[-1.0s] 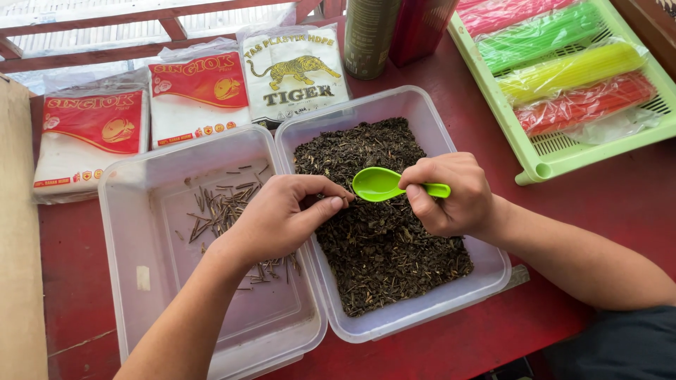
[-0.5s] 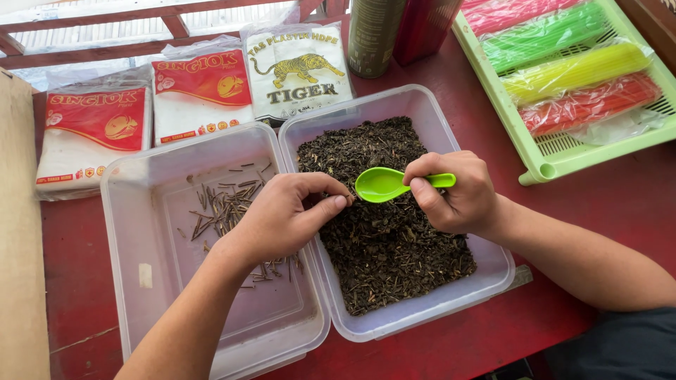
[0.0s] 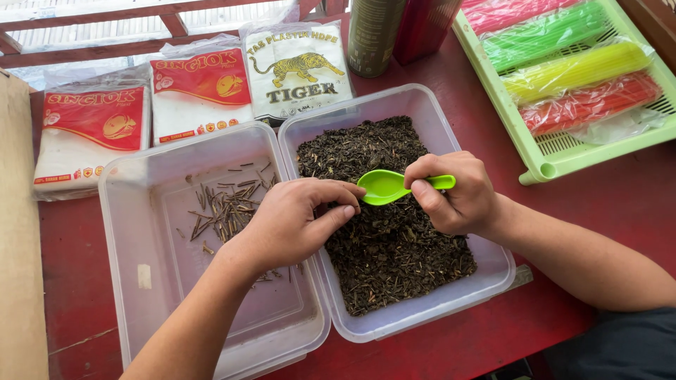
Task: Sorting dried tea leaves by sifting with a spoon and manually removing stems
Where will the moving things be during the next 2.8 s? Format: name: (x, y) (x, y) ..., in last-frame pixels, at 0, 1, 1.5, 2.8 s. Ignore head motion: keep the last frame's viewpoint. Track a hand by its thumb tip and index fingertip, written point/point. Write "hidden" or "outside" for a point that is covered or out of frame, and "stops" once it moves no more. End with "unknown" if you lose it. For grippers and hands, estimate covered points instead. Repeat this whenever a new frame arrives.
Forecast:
left hand: (352, 209)/(360, 210) (346, 202)/(358, 204) (342, 193)/(351, 194) (345, 193)/(337, 196)
right hand: (417, 177)/(409, 189) (420, 168)/(406, 180) (432, 165)/(414, 177) (418, 164)/(407, 172)

